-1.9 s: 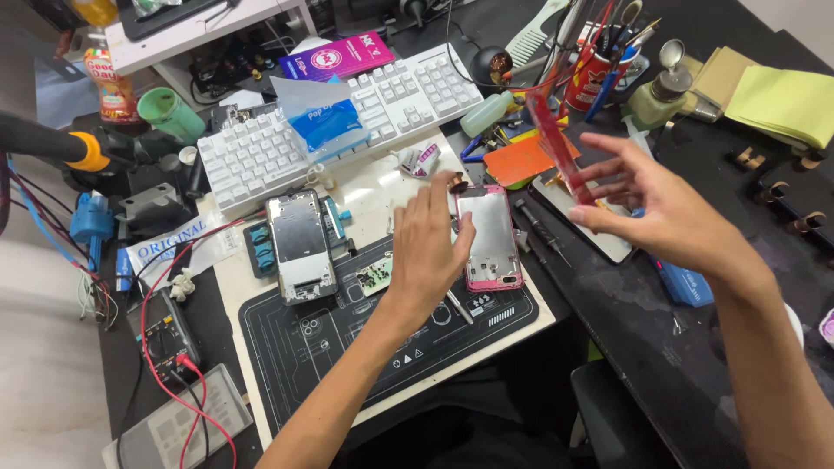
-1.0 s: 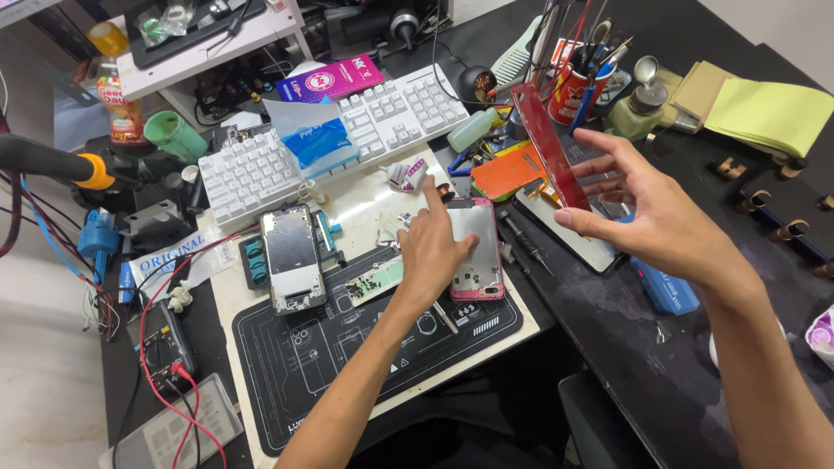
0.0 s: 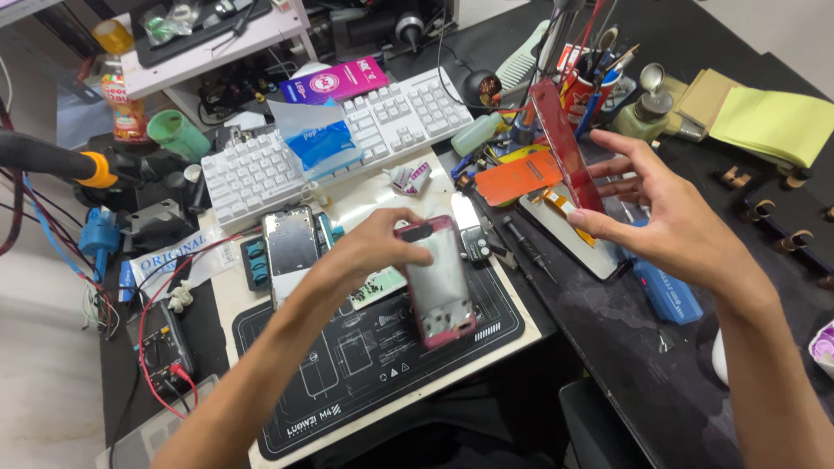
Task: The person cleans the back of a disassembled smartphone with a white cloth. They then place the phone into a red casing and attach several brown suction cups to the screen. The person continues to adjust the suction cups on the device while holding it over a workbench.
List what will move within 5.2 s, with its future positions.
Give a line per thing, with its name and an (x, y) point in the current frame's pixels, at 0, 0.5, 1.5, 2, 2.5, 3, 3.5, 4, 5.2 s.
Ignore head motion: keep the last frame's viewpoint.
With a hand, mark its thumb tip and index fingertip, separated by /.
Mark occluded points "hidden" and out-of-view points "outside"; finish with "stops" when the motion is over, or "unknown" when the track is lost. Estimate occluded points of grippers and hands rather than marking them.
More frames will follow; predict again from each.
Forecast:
red phone back cover: (566, 147) (572, 141) (518, 180) (522, 172) (450, 232) (440, 238) stops
pink-framed smartphone: (438, 281) (376, 217) (429, 248) (422, 232) (403, 225) (426, 237) (430, 241) stops
left hand: (424, 260)/(419, 228) (374, 230)/(372, 218) (426, 262)/(449, 232) (428, 246)/(418, 207) (397, 236)/(410, 202) (406, 247)/(420, 214) (411, 252)/(414, 211) (414, 254)/(415, 212) (434, 262)/(417, 215)
right hand: (572, 220)/(592, 135) (574, 213)/(603, 130) (549, 218)/(514, 175) (540, 224)/(533, 154) (453, 296)/(455, 230) (450, 300)/(448, 238) stops

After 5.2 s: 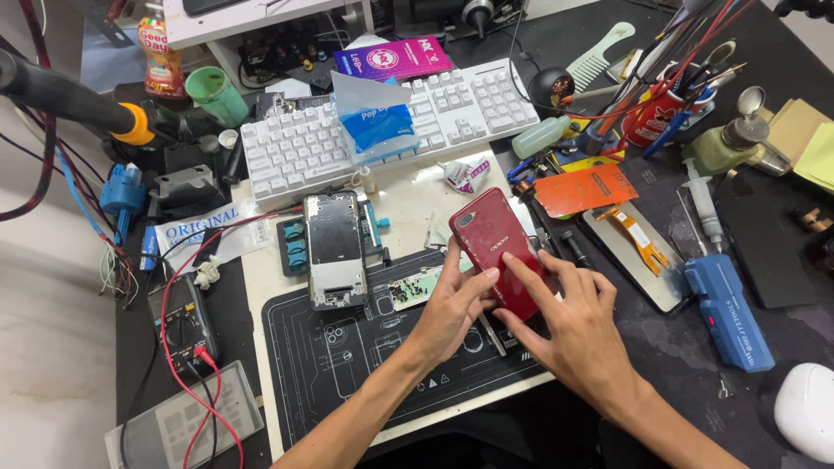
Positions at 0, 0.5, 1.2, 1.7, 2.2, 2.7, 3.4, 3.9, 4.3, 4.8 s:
red phone back cover: (499, 250) (484, 242) (538, 243) (540, 253) (547, 266) (564, 267) (500, 250) (537, 248) (599, 275) hidden
pink-framed smartphone: (496, 253) (481, 244) (535, 249) (540, 261) (547, 271) (563, 272) (523, 277) (548, 291) (564, 284) (612, 282)
left hand: (490, 273)/(472, 219) (475, 259)/(452, 207) (496, 263)/(458, 204) (479, 269)/(479, 260) (501, 291)/(504, 280) (513, 296)/(518, 279) (494, 273)/(497, 257) (524, 274)/(530, 261) (521, 237)/(522, 234) (598, 242)/(594, 236)
right hand: (503, 321)/(510, 256) (498, 330)/(507, 266) (614, 256)/(599, 244) (580, 275)/(582, 241) (563, 300)/(545, 280) (563, 300)/(543, 276) (582, 285)/(576, 260) (592, 301)/(592, 264) outside outside/(763, 416)

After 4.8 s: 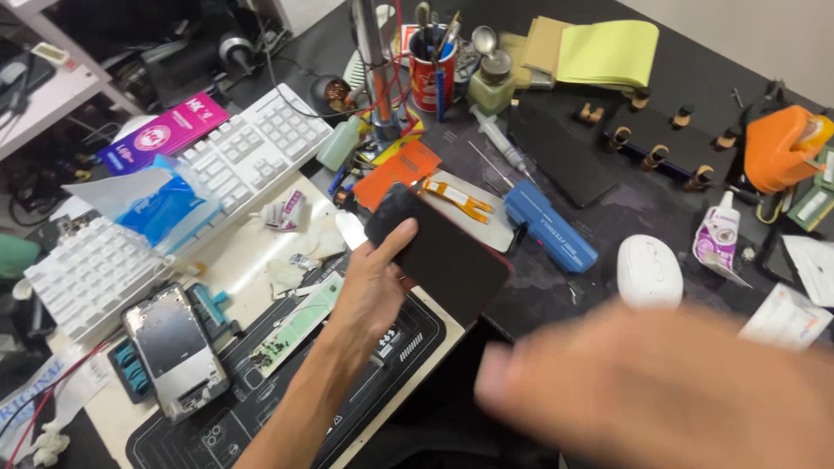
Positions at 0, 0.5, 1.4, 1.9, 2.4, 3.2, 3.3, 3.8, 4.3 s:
pink-framed smartphone: (440, 254) (455, 238) (438, 233) (421, 248) (395, 268) (397, 248) (401, 244) (391, 262) (393, 259)
brown and black screw clamp: (590, 113) (588, 111) (605, 114) (603, 126) (601, 136) (595, 122) (568, 141) (457, 188) (437, 207)
left hand: (406, 228)/(413, 219) (440, 202)/(443, 200) (429, 200)/(440, 193) (409, 218)/(418, 210) (380, 243)/(390, 232) (388, 221)/(396, 202) (394, 218)/(402, 199) (394, 244)/(403, 229) (404, 256)/(411, 239)
right hand: (616, 347)/(554, 327) (595, 115)/(588, 99) (607, 119)/(605, 103) (588, 133)/(587, 124) (596, 130)/(604, 123) (566, 147)/(570, 123) (535, 167)/(535, 142) (447, 209)/(434, 179) (424, 235)/(421, 204)

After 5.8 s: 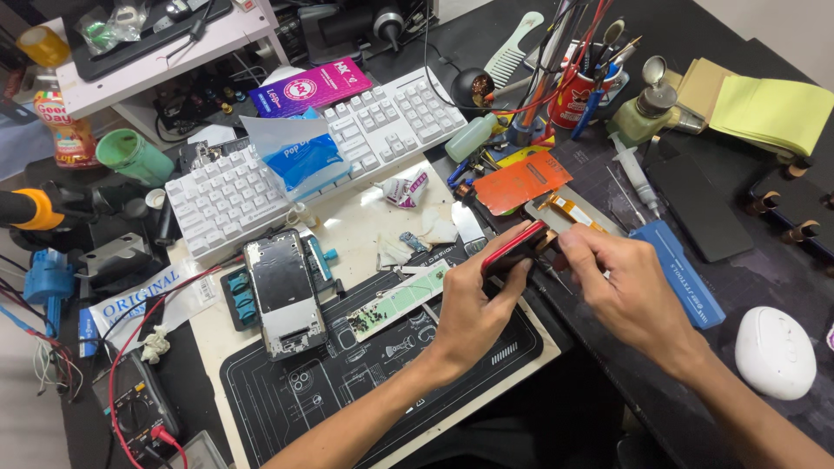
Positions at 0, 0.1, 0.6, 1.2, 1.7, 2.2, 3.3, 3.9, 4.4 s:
red phone back cover: (513, 242) (514, 243) (509, 240) (510, 242) (538, 252) hidden hidden hidden hidden
pink-framed smartphone: (513, 255) (514, 256) (509, 254) (513, 266) (550, 302) (668, 296) (627, 340) (624, 340) (640, 413)
blue smartphone with black screen: (803, 208) (803, 208) (803, 208) (803, 208) (803, 208) (803, 208) (796, 207) (668, 189) (524, 282)
brown and black screw clamp: (549, 240) (548, 243) (544, 241) (544, 246) (584, 269) (670, 258) (598, 280) (595, 281) (594, 286)
brown and black screw clamp: (764, 202) (764, 202) (764, 202) (764, 202) (764, 202) (764, 202) (761, 179) (640, 146) (472, 214)
brown and black screw clamp: (795, 169) (795, 169) (795, 169) (795, 169) (795, 169) (795, 169) (798, 144) hidden hidden
brown and black screw clamp: (800, 231) (800, 231) (800, 231) (800, 231) (800, 231) (800, 231) hidden (629, 205) (513, 279)
brown and black screw clamp: hidden hidden hidden hidden outside outside hidden hidden (549, 356)
left hand: (529, 266)/(530, 221) (529, 265)/(528, 220) (528, 265)/(529, 224) (527, 273)/(534, 250) (556, 286)/(561, 277) (634, 276)/(639, 265) (587, 314)/(583, 293) (595, 338)/(554, 299) (514, 314)/(474, 239)
right hand: (560, 239)/(563, 250) (557, 248)/(568, 251) (551, 251)/(570, 255) (552, 244)/(568, 259) (603, 247)/(624, 228) (824, 209)/outside (770, 214)/(820, 162) (647, 235)/(669, 155) (528, 306)/(515, 237)

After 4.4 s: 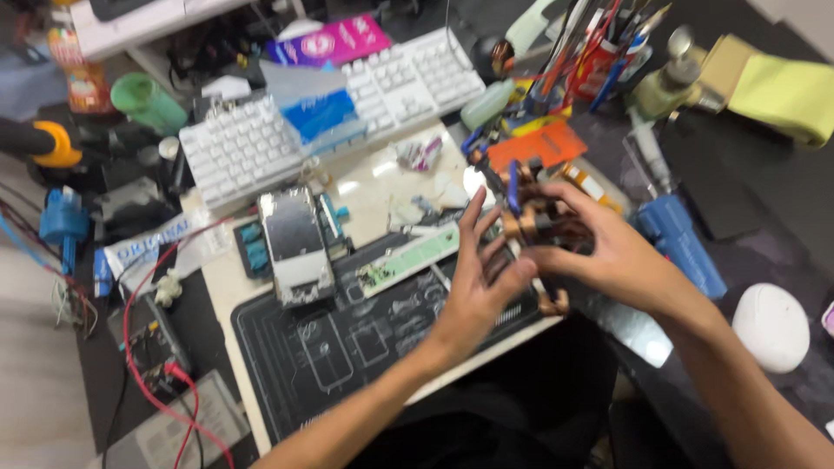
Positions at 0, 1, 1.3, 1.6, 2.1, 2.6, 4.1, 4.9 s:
blue smartphone with black screen: (532, 234) (450, 255) (451, 253) (448, 255) (445, 253) (472, 277) (480, 243) (492, 247)
brown and black screw clamp: (485, 163) (416, 209) (408, 207) (412, 208) (403, 203) (440, 221) (450, 231) (459, 243)
brown and black screw clamp: hidden (466, 192) (465, 191) (463, 193) (458, 188) (498, 215) (503, 224) (521, 236)
brown and black screw clamp: (521, 228) (430, 259) (424, 254) (427, 256) (418, 251) (448, 274) (454, 292) hidden
brown and black screw clamp: hidden (481, 239) (482, 240) (482, 245) (496, 252) hidden hidden hidden
brown and black screw clamp: (553, 304) (442, 316) (440, 313) (442, 312) (436, 307) (450, 335) (465, 348) (459, 358)
brown and black screw clamp: hidden (494, 293) (495, 294) (491, 293) (494, 289) (509, 327) hidden hidden
left hand: (521, 261)/(484, 192) (407, 226)/(480, 221) (403, 225)/(480, 224) (407, 222)/(482, 224) (405, 222)/(482, 231) (443, 252)/(500, 258) (441, 258)/(489, 273) (444, 273)/(481, 279)
right hand: (534, 257)/(525, 192) (481, 236)/(490, 235) (491, 256)/(483, 230) (493, 264)/(487, 235) (504, 262)/(498, 245) (501, 221)/(524, 230) (468, 308)/(456, 285) (466, 325)/(442, 311)

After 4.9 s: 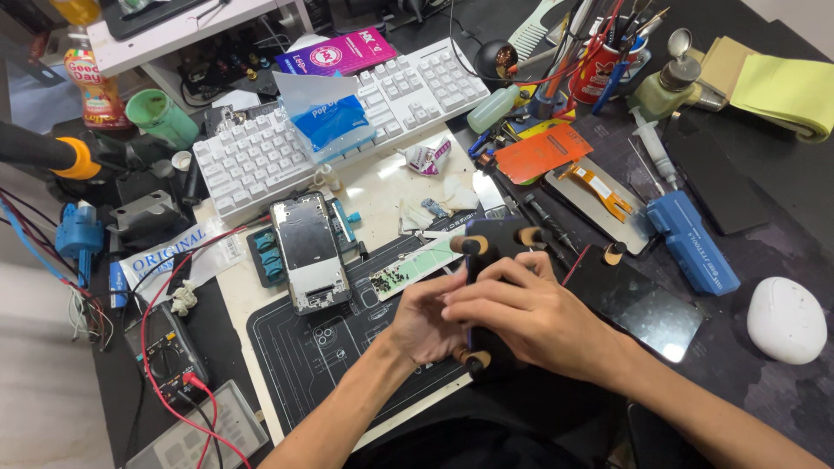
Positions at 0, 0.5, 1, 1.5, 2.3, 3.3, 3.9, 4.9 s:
blue smartphone with black screen: (502, 248) (502, 249) (426, 239) (450, 238) (444, 239) (444, 247) (440, 244) (428, 236)
brown and black screw clamp: (469, 245) (466, 237) (389, 190) (422, 201) (411, 203) (407, 196) (400, 199) (384, 201)
brown and black screw clamp: (532, 236) (523, 223) (441, 178) (465, 184) (458, 188) (459, 185) (455, 183) (436, 172)
brown and black screw clamp: (473, 360) (485, 352) (418, 291) (445, 313) (444, 310) (487, 242) hidden (536, 201)
brown and black screw clamp: hidden hidden (470, 275) hidden hidden (485, 287) (488, 281) (483, 266)
left hand: (454, 275)/(491, 281) (458, 262)/(495, 250) (381, 220)/(447, 221) (417, 236)/(488, 249) (414, 234)/(482, 250) (410, 230)/(473, 241) (463, 278)/(480, 234) (461, 269)/(458, 218)
right hand: (481, 326)/(457, 312) (479, 329)/(476, 302) (515, 225)/(534, 213) (456, 310)/(476, 300) (463, 338)/(452, 311) (499, 256)/(501, 234) (526, 212)/(540, 203) (498, 283)/(481, 246)

